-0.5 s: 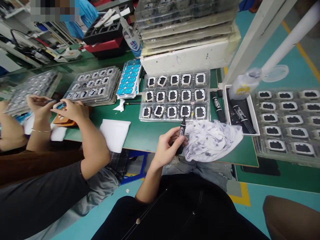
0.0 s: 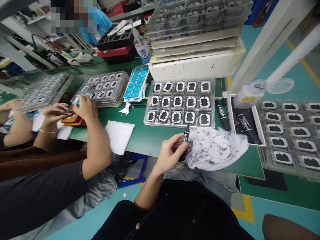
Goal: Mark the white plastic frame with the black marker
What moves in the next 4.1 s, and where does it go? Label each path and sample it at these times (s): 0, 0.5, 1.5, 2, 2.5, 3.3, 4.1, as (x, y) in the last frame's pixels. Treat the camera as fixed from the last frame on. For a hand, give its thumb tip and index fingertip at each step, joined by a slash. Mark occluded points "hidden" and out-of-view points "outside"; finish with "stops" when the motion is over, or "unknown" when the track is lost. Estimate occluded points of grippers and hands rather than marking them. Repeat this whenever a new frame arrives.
black marker: (185, 140) (190, 141) (225, 155) (215, 157) (205, 159) (203, 155) (201, 156)
white plastic frame: (158, 87) (158, 87) (158, 85) (173, 107) (178, 136) (182, 138) (183, 138)
left hand: (188, 143)/(188, 137) (195, 145)/(193, 136) (160, 87)/(157, 88) (179, 104)/(178, 98) (185, 136)/(183, 132) (186, 140)/(186, 138) (186, 142)/(187, 138)

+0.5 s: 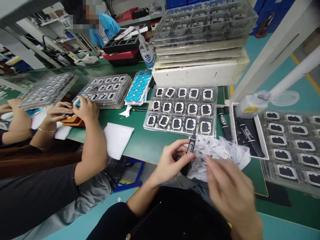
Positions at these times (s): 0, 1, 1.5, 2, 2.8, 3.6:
black marker: (190, 150) (226, 167) (216, 169) (205, 171) (203, 166) (201, 168)
white plastic frame: (160, 93) (160, 90) (174, 114) (177, 144) (182, 146) (183, 146)
left hand: (195, 155)/(193, 144) (162, 92)/(158, 93) (180, 112)/(179, 105) (185, 144)/(183, 140) (186, 148)/(186, 145) (185, 150)/(187, 146)

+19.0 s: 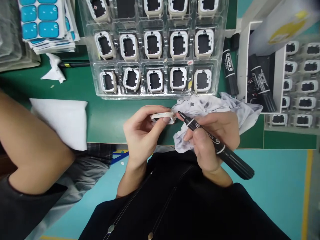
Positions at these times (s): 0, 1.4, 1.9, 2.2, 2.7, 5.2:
black marker: (216, 145) (211, 155) (211, 153) (214, 153) (217, 153) (208, 158)
white plastic frame: (163, 117) (169, 117) (169, 117) (170, 118) stops
left hand: (173, 117)/(168, 111) (179, 120)/(175, 112) (181, 119)/(175, 116) (181, 122)/(173, 120) (181, 121)/(177, 120) (177, 122)/(172, 128)
right hand: (193, 132)/(199, 123) (171, 144)/(189, 133) (172, 140)/(187, 135) (183, 133)/(191, 134) (184, 131)/(191, 130) (179, 130)/(176, 134)

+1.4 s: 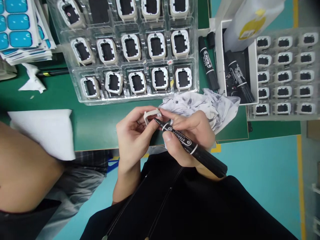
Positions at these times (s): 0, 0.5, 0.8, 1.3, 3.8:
left hand: (163, 118)/(158, 111) (164, 117)/(160, 115) (166, 120)/(159, 119) (166, 119)/(162, 118) (163, 121)/(159, 127)
right hand: (153, 142)/(170, 130) (156, 138)/(170, 131) (166, 130)/(171, 130) (168, 128)/(171, 126) (163, 128)/(159, 132)

